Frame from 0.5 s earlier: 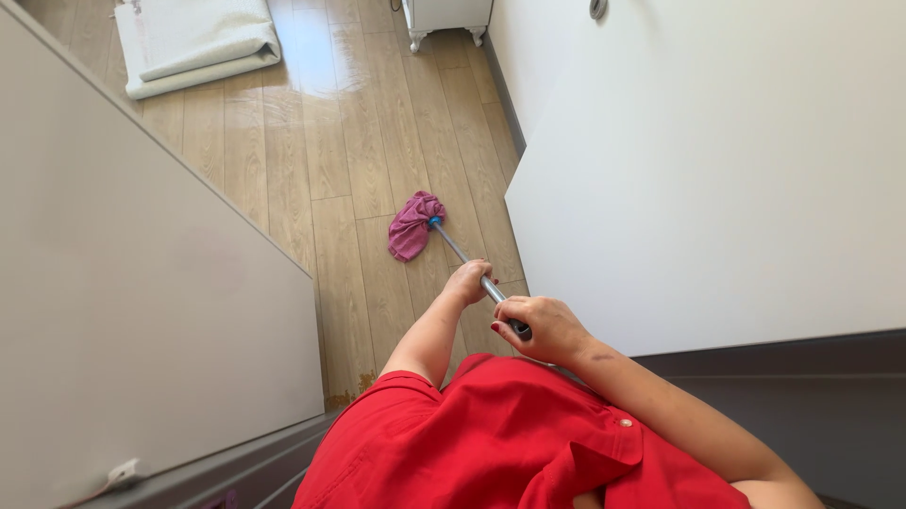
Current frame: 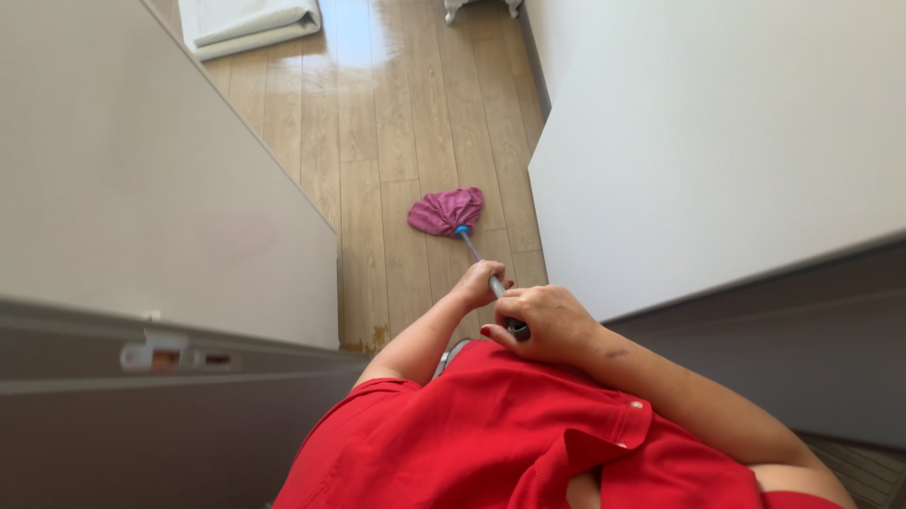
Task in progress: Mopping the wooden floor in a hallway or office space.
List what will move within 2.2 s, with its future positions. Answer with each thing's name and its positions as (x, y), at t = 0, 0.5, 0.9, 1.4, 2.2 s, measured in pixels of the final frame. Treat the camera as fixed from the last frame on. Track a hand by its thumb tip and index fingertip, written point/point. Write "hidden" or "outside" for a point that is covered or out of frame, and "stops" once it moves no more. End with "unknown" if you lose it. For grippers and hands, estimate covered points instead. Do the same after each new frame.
mop with pink head and metal handle: (466, 235) (474, 272) (482, 214) (464, 176) (501, 272)
left hand: (510, 285)/(493, 284) (505, 314)/(491, 312) (524, 271)/(508, 267) (512, 250)/(508, 246) (511, 319)/(518, 317)
right hand: (489, 332)/(509, 327) (491, 378)/(506, 372) (515, 307)/(525, 306) (510, 271)/(515, 266) (498, 386)/(511, 363)

